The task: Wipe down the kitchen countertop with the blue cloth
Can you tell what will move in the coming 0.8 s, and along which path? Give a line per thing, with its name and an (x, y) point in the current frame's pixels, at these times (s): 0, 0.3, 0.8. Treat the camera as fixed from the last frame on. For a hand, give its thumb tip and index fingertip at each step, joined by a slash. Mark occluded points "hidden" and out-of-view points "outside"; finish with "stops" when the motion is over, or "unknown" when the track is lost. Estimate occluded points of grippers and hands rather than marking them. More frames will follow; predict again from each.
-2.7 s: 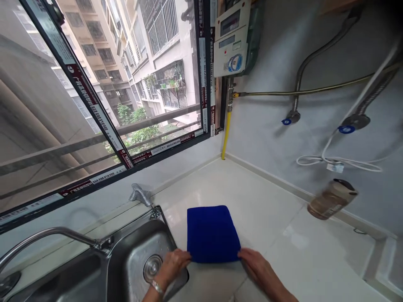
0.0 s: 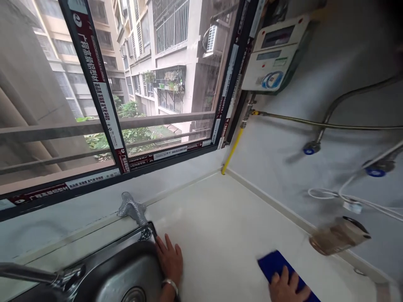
blue cloth: (285, 275) (242, 234) (189, 218)
right hand: (264, 265)/(271, 249) (227, 221)/(231, 214) (179, 223)/(177, 212)

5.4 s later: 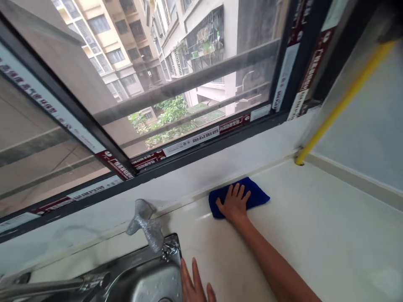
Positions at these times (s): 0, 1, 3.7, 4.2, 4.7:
blue cloth: (239, 196) (189, 222) (119, 252) (100, 260) (105, 256)
left hand: (200, 284)/(192, 262) (209, 290)/(194, 266) (126, 243)/(110, 247) (101, 253)/(90, 255) (110, 249)/(98, 252)
right hand: (219, 199)/(232, 186) (187, 234)/(179, 222) unknown

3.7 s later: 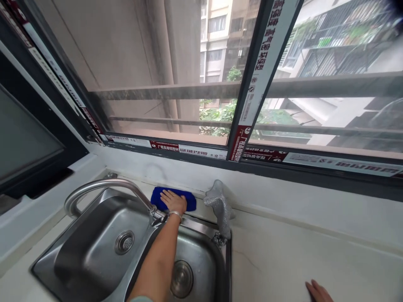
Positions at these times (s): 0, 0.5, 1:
blue cloth: (173, 200) (158, 194) (163, 195)
left hand: (180, 197)/(168, 191) (161, 191)/(153, 186) (169, 193)/(160, 188)

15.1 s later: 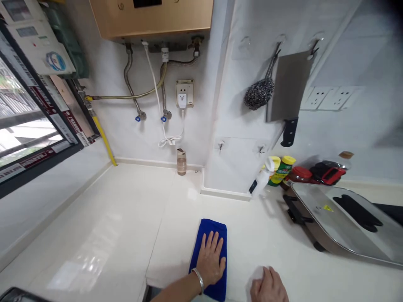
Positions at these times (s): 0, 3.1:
blue cloth: (210, 257) (161, 204)
left hand: (222, 260)/(224, 238) (172, 203)/(172, 193)

